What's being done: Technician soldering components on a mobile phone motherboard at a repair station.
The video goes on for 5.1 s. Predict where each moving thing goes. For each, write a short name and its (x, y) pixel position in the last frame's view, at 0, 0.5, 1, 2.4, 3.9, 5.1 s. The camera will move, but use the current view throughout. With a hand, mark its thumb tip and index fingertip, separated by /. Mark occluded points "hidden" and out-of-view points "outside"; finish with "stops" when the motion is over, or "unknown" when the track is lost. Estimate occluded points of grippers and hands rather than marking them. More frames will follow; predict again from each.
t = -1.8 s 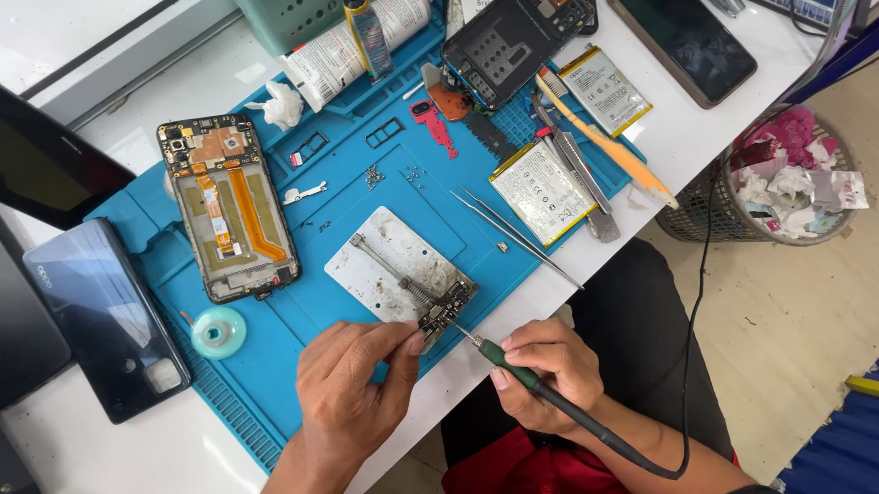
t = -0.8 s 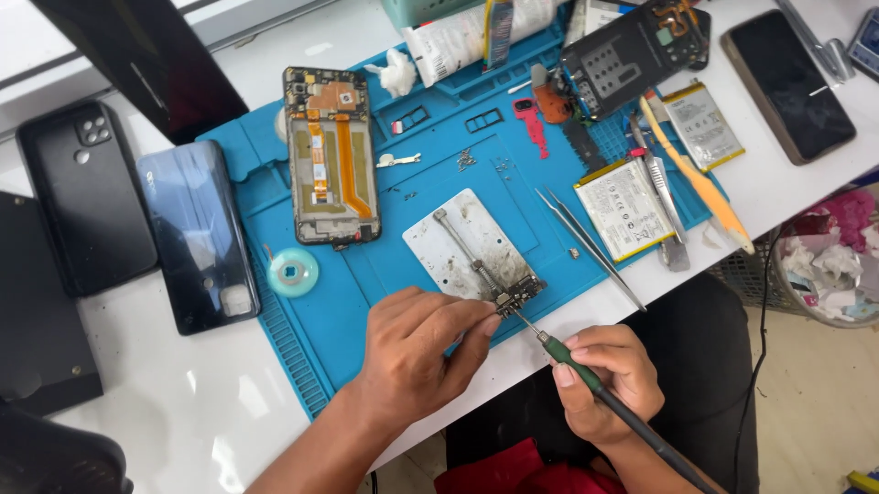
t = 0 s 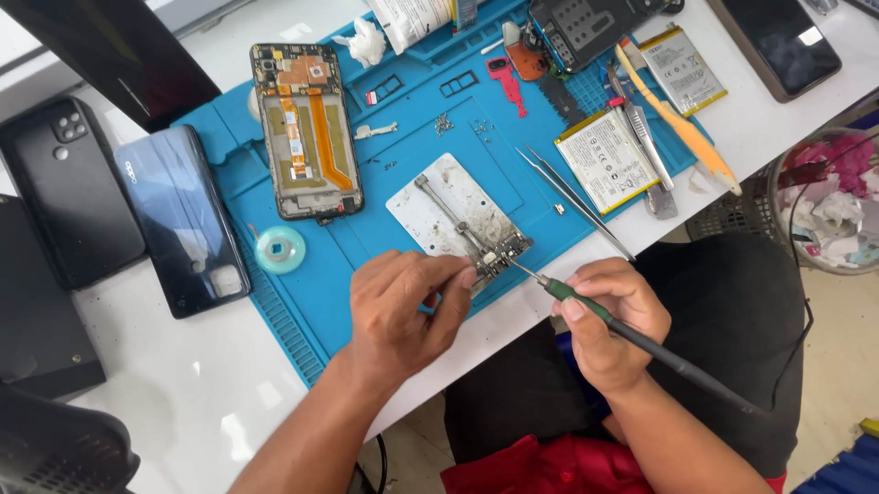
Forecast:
soldering iron with green and black handle: (611, 322) (607, 323) (612, 325) (576, 349) stops
right hand: (569, 295)/(579, 294) (562, 297)/(572, 294) (568, 300)/(578, 291) (545, 324)/(566, 316) stops

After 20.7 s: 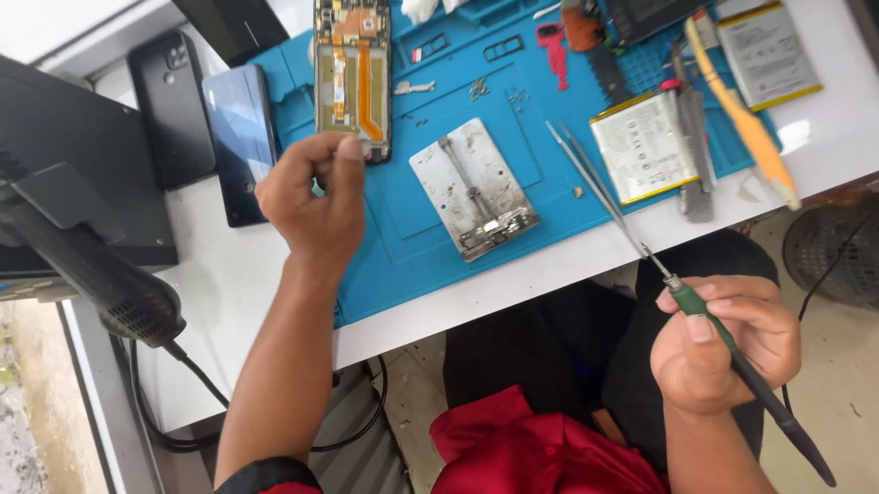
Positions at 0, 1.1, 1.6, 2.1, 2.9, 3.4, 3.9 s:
soldering iron with green and black handle: (735, 357) outside (867, 373) (862, 367) outside outside outside
round teal desoldering wick spool: (316, 184) (316, 184) (316, 184) (316, 184) (339, 210) (346, 212) (523, 133)
left hand: (350, 146)/(348, 146) (477, 46)/(442, 85) (474, 230)/(462, 248) (307, 188)/(295, 175) (338, 212)/(328, 209) (347, 209)/(333, 199) (524, 147)/(525, 120)
right hand: (696, 315)/(716, 314) outside (840, 336)/(848, 337) (838, 332)/(849, 333) (865, 341)/(872, 338) outside outside

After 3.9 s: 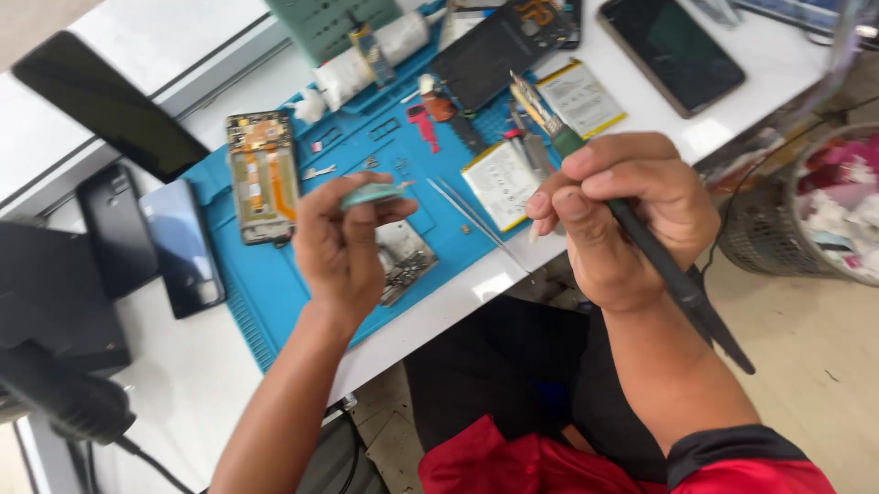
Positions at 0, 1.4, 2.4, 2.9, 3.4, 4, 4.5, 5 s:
soldering iron with green and black handle: (625, 213) (500, 245) (487, 256) (475, 252) (486, 248) (472, 251) (480, 248) (489, 248)
round teal desoldering wick spool: (371, 196) (424, 257) (417, 279) hidden hidden hidden hidden (382, 243)
left hand: (360, 208)/(360, 189) (452, 276)/(418, 249) (440, 269)/(423, 265) (419, 264)/(419, 255) (430, 258)/(420, 251) (404, 260)/(408, 256) (416, 261)/(409, 251) (405, 248)/(377, 222)
right hand: (569, 199)/(592, 195) (461, 243)/(457, 233) (449, 249)/(450, 245) (441, 246)/(438, 244) (454, 237)/(448, 234) (441, 254)/(440, 242) (443, 259)/(441, 240) (446, 246)/(446, 234)

